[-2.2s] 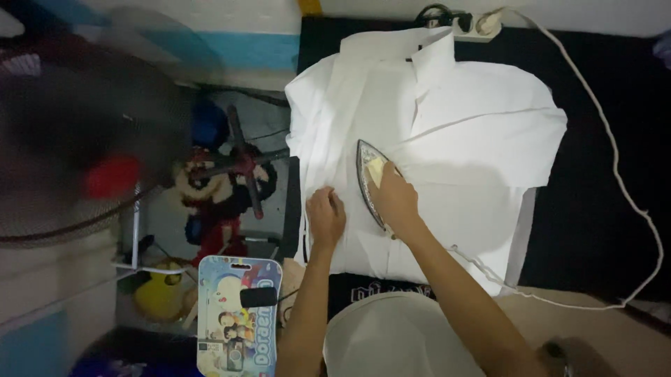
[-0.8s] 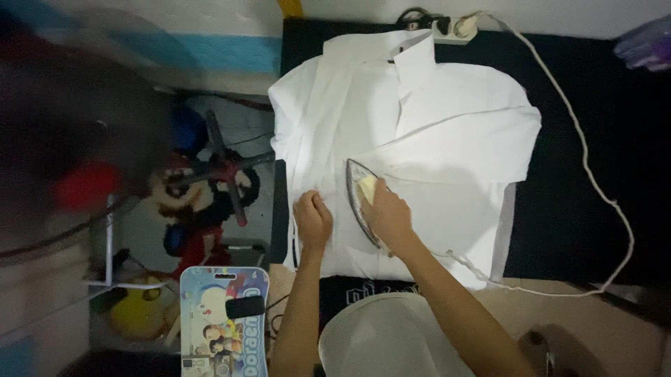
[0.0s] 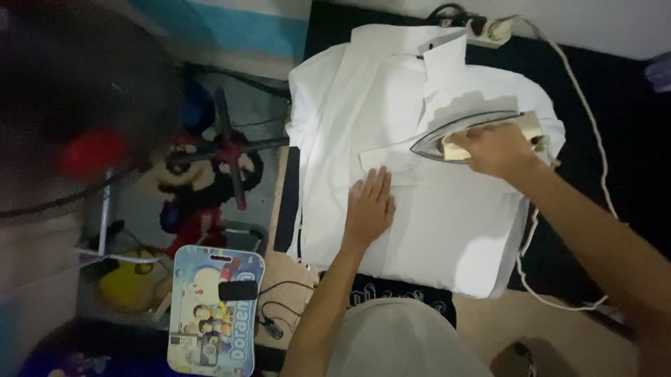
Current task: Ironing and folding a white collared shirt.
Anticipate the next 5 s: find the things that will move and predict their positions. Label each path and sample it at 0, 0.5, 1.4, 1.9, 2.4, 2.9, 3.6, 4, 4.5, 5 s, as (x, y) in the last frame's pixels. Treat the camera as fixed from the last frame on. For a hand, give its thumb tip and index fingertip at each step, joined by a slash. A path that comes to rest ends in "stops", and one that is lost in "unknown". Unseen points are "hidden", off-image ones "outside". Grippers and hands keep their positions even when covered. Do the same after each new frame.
cream corded clothes iron: (474, 139) (447, 142) (491, 156) (485, 197) (458, 198) (440, 194) (456, 161) (473, 149) (479, 179) (495, 129)
white collared shirt: (414, 168) (414, 168) (414, 168) (406, 172) (396, 173) (394, 164) stops
left hand: (390, 199)/(386, 173) (391, 200)/(387, 176) (389, 201)/(383, 179) (381, 166)/(373, 154) (323, 193)/(312, 191) (330, 195)/(313, 175) (400, 178)/(393, 150) (393, 181)/(386, 158) stops
right hand: (473, 158)/(455, 138) (443, 154)/(428, 135) (489, 164)/(483, 138) (484, 186)/(499, 183) (454, 186)/(468, 185) (435, 188)/(447, 185) (455, 143)/(473, 150) (477, 128)/(502, 133) (486, 160)/(500, 175) (507, 103)/(522, 117)

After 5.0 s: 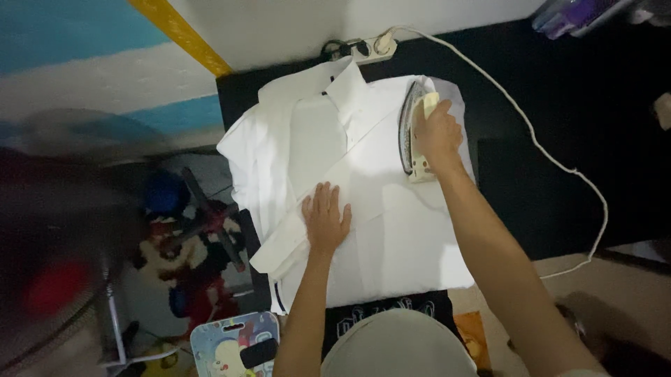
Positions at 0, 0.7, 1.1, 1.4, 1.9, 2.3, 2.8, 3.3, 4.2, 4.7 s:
cream corded clothes iron: (420, 131) (440, 123) (440, 154) (411, 183) (401, 192) (388, 173) (376, 184) (369, 198) (362, 211) (347, 203)
left hand: (347, 206)/(336, 189) (349, 205)/(337, 188) (348, 206)/(336, 189) (348, 206)/(336, 190) (349, 207)/(335, 191) (349, 206)/(334, 191) (345, 205)/(333, 191) (300, 225)/(285, 212) (278, 232)/(270, 235) (273, 233)/(269, 234)
right hand: (419, 106)/(441, 112) (441, 95)/(460, 103) (437, 141)/(461, 138) (403, 169)/(423, 170) (393, 178)/(414, 179) (378, 159)/(399, 156) (365, 169)/(387, 166) (357, 186)/(378, 183) (351, 202)/(372, 192) (335, 196)/(355, 187)

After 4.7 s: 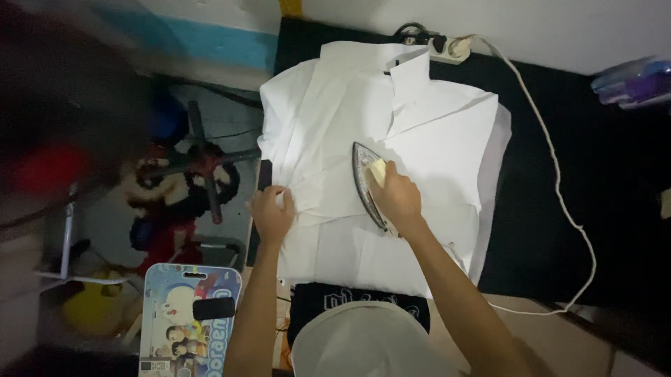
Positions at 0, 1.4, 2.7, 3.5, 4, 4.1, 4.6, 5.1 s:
cream corded clothes iron: (374, 185) (395, 176) (412, 175) (414, 192) (419, 175) (435, 172) (432, 173) (394, 168)
right hand: (367, 174)/(386, 173) (393, 162)/(411, 168) (413, 158)/(432, 161) (406, 186)/(418, 184) (406, 182)/(414, 161) (431, 181)/(429, 162) (432, 186)/(427, 166) (389, 181)/(386, 165)

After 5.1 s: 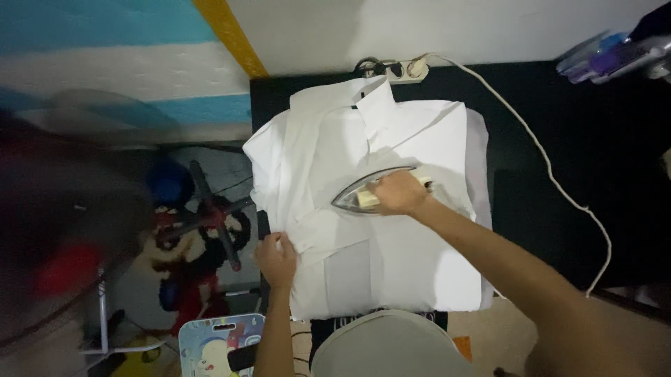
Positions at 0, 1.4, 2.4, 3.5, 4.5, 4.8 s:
cream corded clothes iron: (381, 192) (379, 180) (549, 183) (529, 231) (418, 207) (407, 184)
left hand: (285, 234)/(281, 236) (284, 233)/(280, 235) (319, 208)/(314, 202) (415, 227)/(410, 205) (370, 232)/(366, 216) (368, 233)/(364, 218)
right hand: (378, 206)/(373, 190) (381, 190)/(370, 179) (562, 174)/(572, 165) (529, 220)/(524, 218) (406, 202)/(420, 195) (395, 172)/(409, 170)

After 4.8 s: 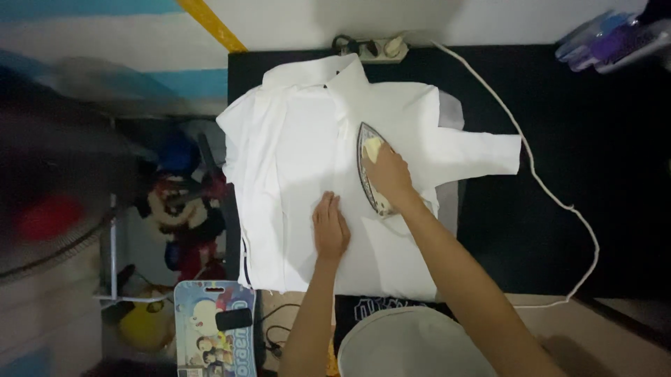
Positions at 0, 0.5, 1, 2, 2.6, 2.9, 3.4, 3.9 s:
cream corded clothes iron: (377, 168) (448, 237) (493, 278) (441, 264) (412, 188) (412, 187) (403, 175) (393, 169)
white collared shirt: (338, 183) (338, 183) (363, 184) (333, 169) stops
left hand: (338, 214)/(336, 199) (374, 167)/(372, 154) (432, 134)/(407, 145) (364, 170)/(364, 163) (372, 183)/(377, 156) (370, 183)/(367, 153) (346, 168)/(352, 147) (340, 177)/(336, 159)
right hand: (363, 155)/(382, 154) (453, 224)/(448, 223) (505, 275)/(501, 271) (453, 263)/(453, 259) (408, 171)/(421, 184) (410, 170)/(429, 180) (399, 163)/(420, 169) (387, 155)/(408, 161)

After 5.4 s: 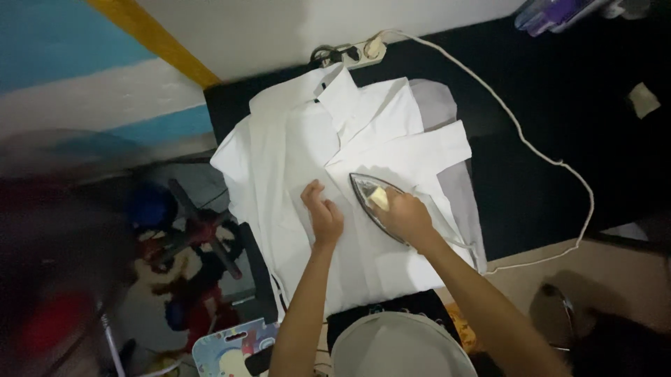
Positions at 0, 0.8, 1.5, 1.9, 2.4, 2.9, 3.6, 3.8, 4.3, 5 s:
cream corded clothes iron: (381, 206) (408, 197) (432, 181) (442, 186) (463, 154) (461, 162) (450, 155) (463, 168) (577, 259) (611, 303)
white collared shirt: (338, 191) (338, 191) (338, 191) (338, 191) (338, 191) (338, 191) (338, 191) (338, 191) (346, 197) (399, 183)
left hand: (327, 202)/(321, 184) (354, 195)/(351, 180) (355, 194)/(349, 181) (354, 195)/(347, 175) (353, 196)/(345, 175) (348, 197)/(340, 176) (343, 197)/(338, 175) (342, 196)/(335, 175) (465, 165)/(460, 140) outside
right hand: (370, 206)/(386, 196) (402, 182)/(420, 187) (433, 160)/(447, 172) (444, 168)/(455, 178) (464, 134)/(478, 140) (459, 145)/(472, 150) (444, 139)/(459, 140) (464, 153)/(477, 156) (591, 252)/(600, 249) (632, 296)/(630, 303)

